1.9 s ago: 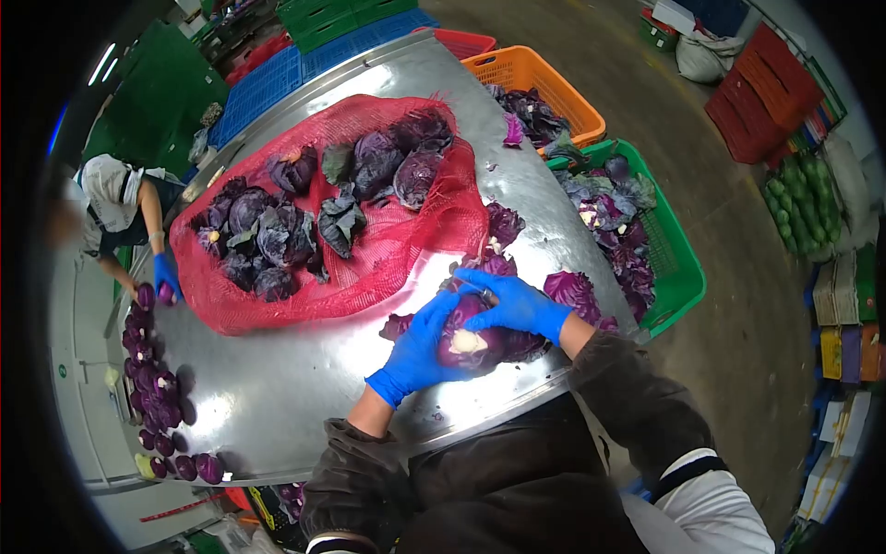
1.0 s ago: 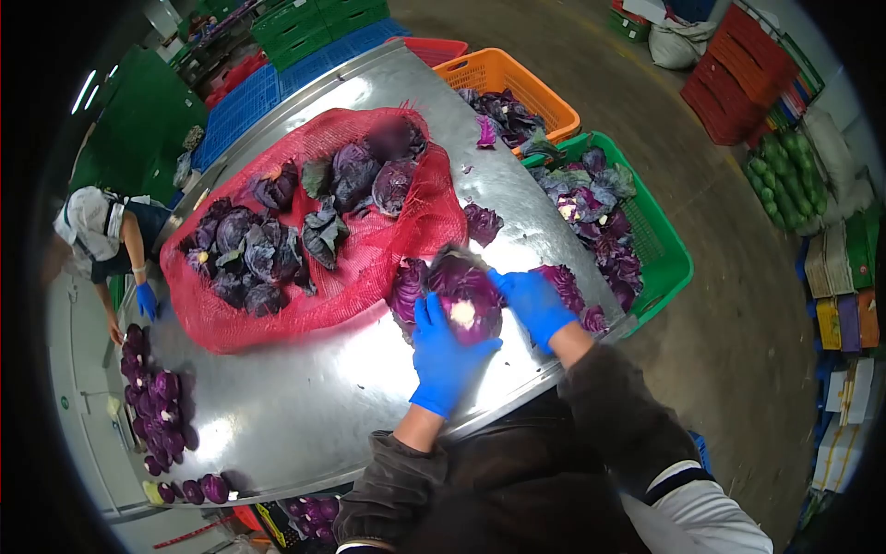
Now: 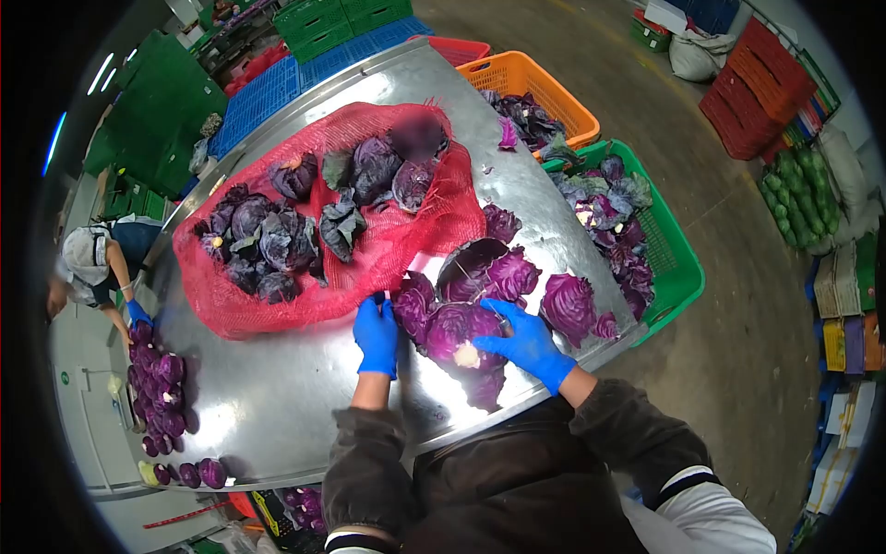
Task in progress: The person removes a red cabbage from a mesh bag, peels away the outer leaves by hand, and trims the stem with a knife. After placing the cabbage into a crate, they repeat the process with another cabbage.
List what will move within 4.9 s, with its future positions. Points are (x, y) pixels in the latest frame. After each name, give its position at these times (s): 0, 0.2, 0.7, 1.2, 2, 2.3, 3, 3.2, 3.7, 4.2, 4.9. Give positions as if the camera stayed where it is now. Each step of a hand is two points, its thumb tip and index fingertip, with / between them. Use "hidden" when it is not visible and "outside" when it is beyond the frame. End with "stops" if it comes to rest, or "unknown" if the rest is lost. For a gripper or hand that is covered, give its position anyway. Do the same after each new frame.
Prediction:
large red cabbage: (462, 337) (473, 340) (456, 324) (449, 326) (448, 318) (446, 319) (448, 329) (473, 346) (469, 369) (429, 364) (445, 321)
curved knife: (484, 289) (480, 294) (469, 288) (451, 302) (454, 320) (455, 327) (433, 305) (433, 253) (501, 266) (445, 328) (446, 284)
crinkled purple cabbage leaf: (568, 306) (568, 306) (568, 306) (568, 306) (568, 306) (568, 306) (568, 306) (568, 306) (579, 290) (595, 299) (595, 299)
left hand: (404, 304)/(393, 291) (475, 364)/(478, 309) (480, 356)/(423, 307) (482, 329)/(419, 274) (475, 348)/(403, 293) (471, 348)/(402, 295) (482, 361)/(417, 290) (490, 381)/(444, 322) (482, 396)/(445, 345) (418, 379)/(399, 352) (464, 354)/(407, 298)
right hand: (478, 342)/(487, 297) (488, 342)/(486, 295) (484, 331)/(488, 296) (472, 320)/(485, 287) (489, 325)/(503, 275) (473, 340)/(481, 292) (445, 320)/(436, 274) (449, 282)/(449, 259) (506, 286)/(511, 275) (453, 344)/(445, 322) (453, 326)/(459, 280)

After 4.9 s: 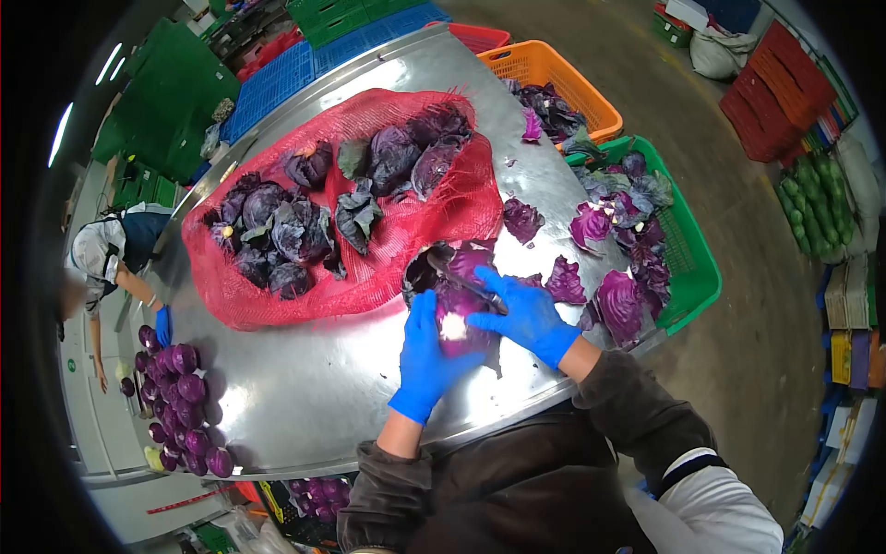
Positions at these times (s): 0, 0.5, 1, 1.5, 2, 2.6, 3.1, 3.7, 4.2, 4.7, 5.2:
large red cabbage: (465, 321) (472, 318) (466, 348) (466, 352) (465, 358) (467, 367) (461, 388) (468, 392) (411, 416) (244, 429) (357, 419)
curved knife: (468, 284) (474, 303) (448, 320) (423, 336) (505, 272) (471, 333) (503, 333) (451, 357) (456, 335) (430, 350) (355, 379)
left hand: (483, 356)/(426, 297) (497, 331)/(444, 282) (485, 381)/(421, 340) (481, 362)/(433, 326) (479, 382)/(426, 340) (477, 384)/(435, 342) (480, 410)/(434, 379) (439, 405)/(423, 383) (374, 436)/(390, 403) (230, 451)/(226, 420) (356, 427)/(343, 403)
right hand: (473, 328)/(480, 279) (490, 318)/(499, 286) (532, 272)/(539, 261) (450, 348)/(451, 328) (493, 284)/(508, 281) (482, 359)/(482, 328) (509, 348)/(510, 333) (464, 391)/(446, 356) (461, 353)/(454, 327) (436, 381)/(427, 360) (374, 425)/(358, 378)

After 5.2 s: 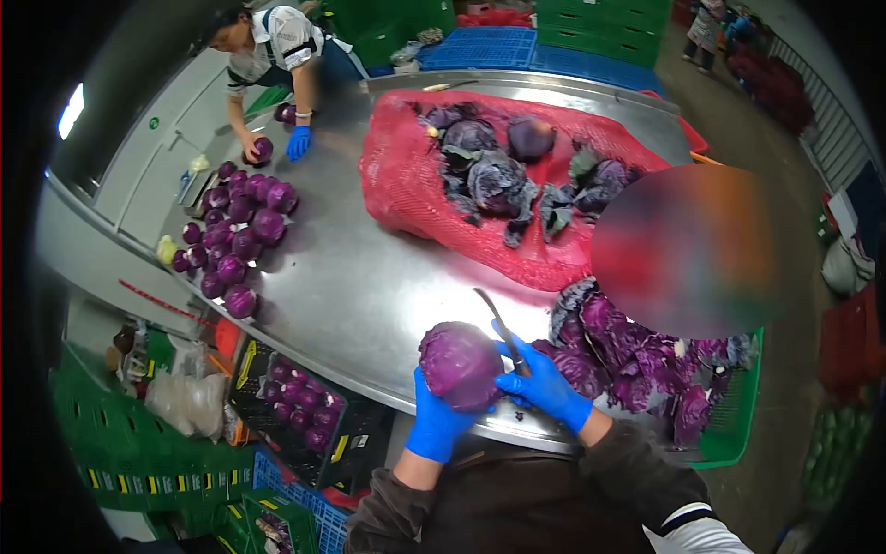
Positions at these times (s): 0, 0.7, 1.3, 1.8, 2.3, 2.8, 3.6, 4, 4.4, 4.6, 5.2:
large red cabbage: (460, 366) (361, 472) (318, 426) (324, 438) hidden hidden hidden hidden hidden hidden hidden
red cabbage with grey-green outer leaves: (635, 222) (635, 222) (635, 222) (635, 222) (635, 222) (635, 222) (621, 213) (616, 214) (597, 317) (595, 348) (579, 348)
curved knife: (503, 332) (625, 309) (441, 318) (446, 321) (450, 323) (533, 333) (649, 341) (639, 349) (615, 349) (625, 367) (596, 384)
left hand: (476, 372)/(474, 345) (325, 470)/(343, 448) (294, 424)/(302, 424) (344, 408)/(346, 407) (354, 417)/(349, 416) (342, 407)/(343, 405) (644, 212)/(626, 207) (614, 195)/(621, 198) (595, 334)/(596, 275) (579, 374)/(577, 313) (583, 380)/(573, 320)
right hand: (496, 380)/(498, 333) (625, 314)/(625, 305) (436, 342)/(435, 342) (463, 340)/(462, 345) (441, 346)/(440, 347) (497, 347)/(494, 341) (638, 342)/(635, 338) (632, 342)/(630, 340) (619, 339)/(596, 332) (617, 358)/(608, 347) (594, 383)/(590, 385)

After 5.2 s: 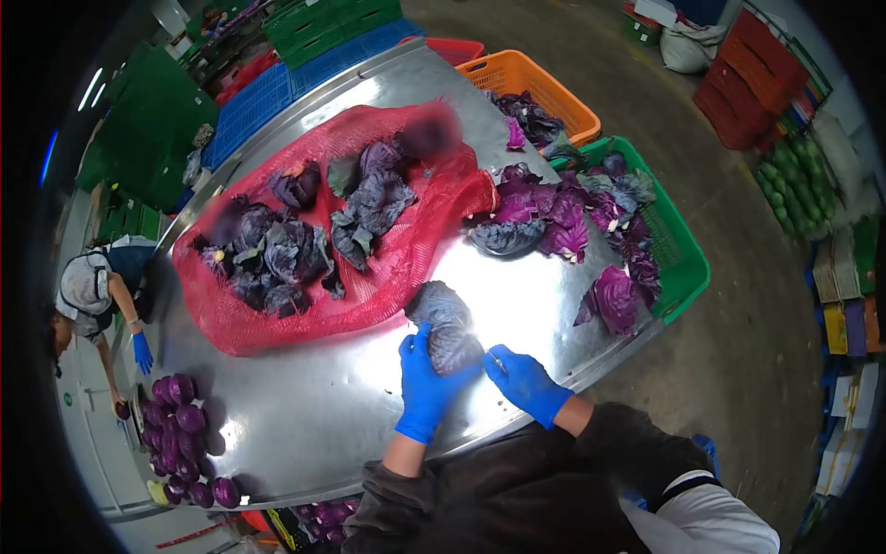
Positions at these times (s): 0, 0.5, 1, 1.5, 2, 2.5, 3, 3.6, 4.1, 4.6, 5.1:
red cabbage with grey-green outer leaves: (450, 342) (456, 341) (459, 342) (463, 358) (437, 376) (434, 375) (452, 379) (475, 378) (466, 373) (465, 365) (449, 381)
curved knife: (491, 359) (489, 346) (489, 348) (497, 352) (542, 281) (516, 303) (484, 329) (497, 331) (486, 357) hidden hidden
grey-green cabbage leaf: (436, 305) (431, 282) (434, 277) (445, 306) (503, 264) (459, 307) stops
left hand: (473, 369)/(422, 327) (478, 367)/(429, 322) (481, 367)/(431, 321) (489, 380)/(431, 339) (461, 394)/(408, 361) (455, 398)/(407, 358) (473, 401)/(420, 363) (490, 409)/(440, 356) (483, 398)/(431, 349) (497, 386)/(451, 349) (475, 409)/(419, 362)
right hand: (487, 362)/(489, 362) (493, 363)/(499, 360) (490, 361)/(498, 361) (496, 369)/(487, 330) (533, 308)/(539, 281) (489, 356)/(494, 347) (488, 341)/(491, 327) (492, 345)/(493, 340) (479, 374)/(483, 330) (477, 366)/(476, 338) (505, 326)/(523, 300)

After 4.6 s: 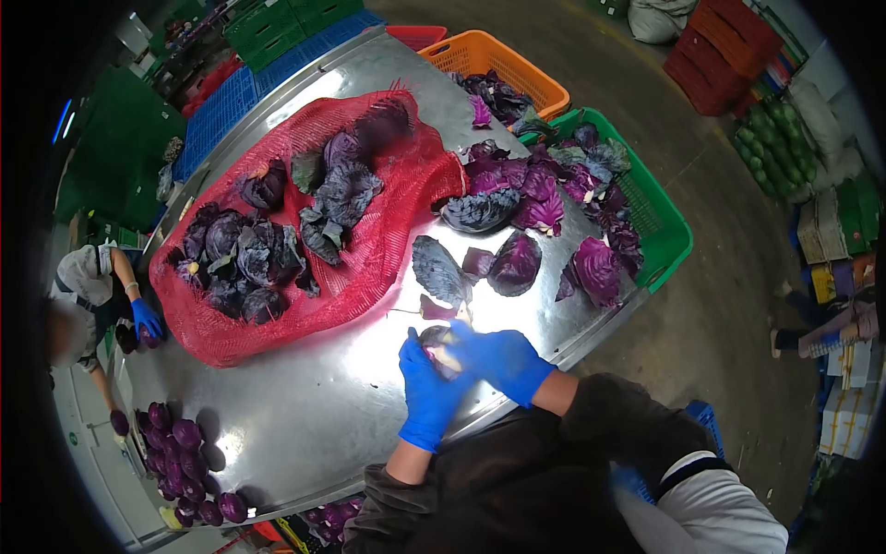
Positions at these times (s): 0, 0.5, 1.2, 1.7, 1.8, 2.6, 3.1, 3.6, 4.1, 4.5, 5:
red cabbage with grey-green outer leaves: (446, 352) (431, 369) (443, 366) (416, 370) (404, 373) (415, 371) (409, 375) (409, 375) (378, 366) (381, 367) (418, 360)
curved knife: hidden hidden (443, 334) (470, 327) (482, 312) (448, 297) (392, 349) (446, 339) (448, 320) (476, 321) (420, 340)
left hand: (481, 370)/(430, 336) (461, 395)/(399, 353) (450, 401)/(419, 344) (420, 387)/(387, 353) (388, 390)/(381, 360) (377, 390)/(389, 362) (387, 390)/(389, 362) (378, 394)/(382, 359) (358, 408)/(334, 336) (331, 383)/(357, 339) (441, 376)/(380, 340)
right hand: (458, 351)/(455, 323) (484, 307)/(501, 279) (447, 346)/(445, 312) (462, 339)/(467, 338) (472, 322)/(477, 322) (463, 323)/(466, 298) (427, 378)/(433, 355) (442, 357)/(445, 343) (415, 345)/(435, 349) (443, 315)/(443, 304) (435, 364)/(441, 316)

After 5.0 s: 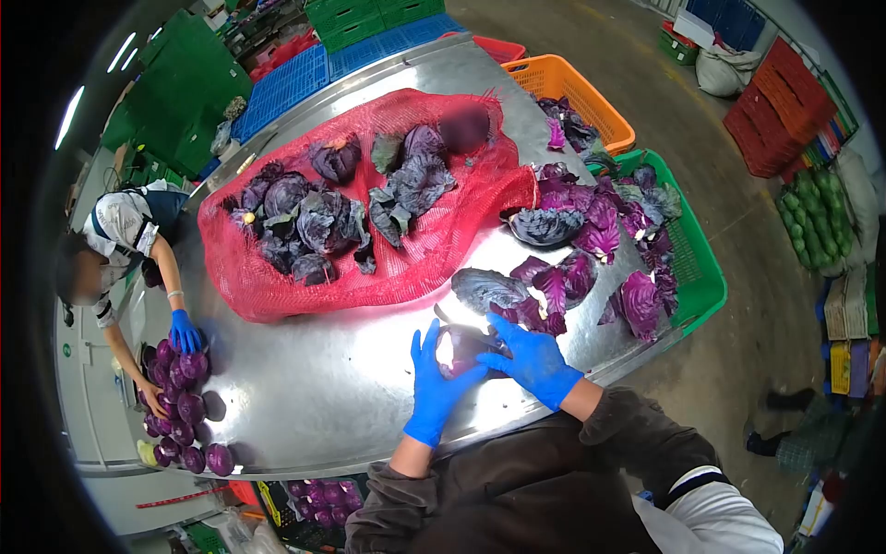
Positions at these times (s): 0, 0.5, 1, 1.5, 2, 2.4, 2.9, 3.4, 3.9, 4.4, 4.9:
red cabbage with grey-green outer leaves: (465, 352) (470, 345) (470, 367) (459, 355) (462, 364) (457, 371) (460, 371) (456, 390) (442, 378) (472, 389) (475, 389)
curved knife: (471, 334) (465, 339) (512, 298) (453, 353) (439, 338) (421, 348) (466, 308) (513, 318) (489, 334) (456, 356) (483, 359)
left hand: (484, 371)/(433, 326) (497, 359)/(460, 325) (492, 395)/(439, 343) (483, 379)/(428, 330) (486, 393)/(443, 329) (478, 398)/(430, 336) (476, 413)/(433, 348) (469, 406)/(420, 366) (436, 381)/(417, 356) (452, 377)/(453, 363) (437, 375)/(462, 365)
right hand: (481, 359)/(494, 315) (485, 358)/(491, 320) (498, 308)/(510, 302) (471, 372)/(483, 320) (456, 357)/(464, 332) (448, 367)/(441, 336) (460, 331)/(465, 322) (507, 330)/(517, 332) (552, 327)/(551, 298) (496, 382)/(480, 351) (505, 381)/(492, 366)

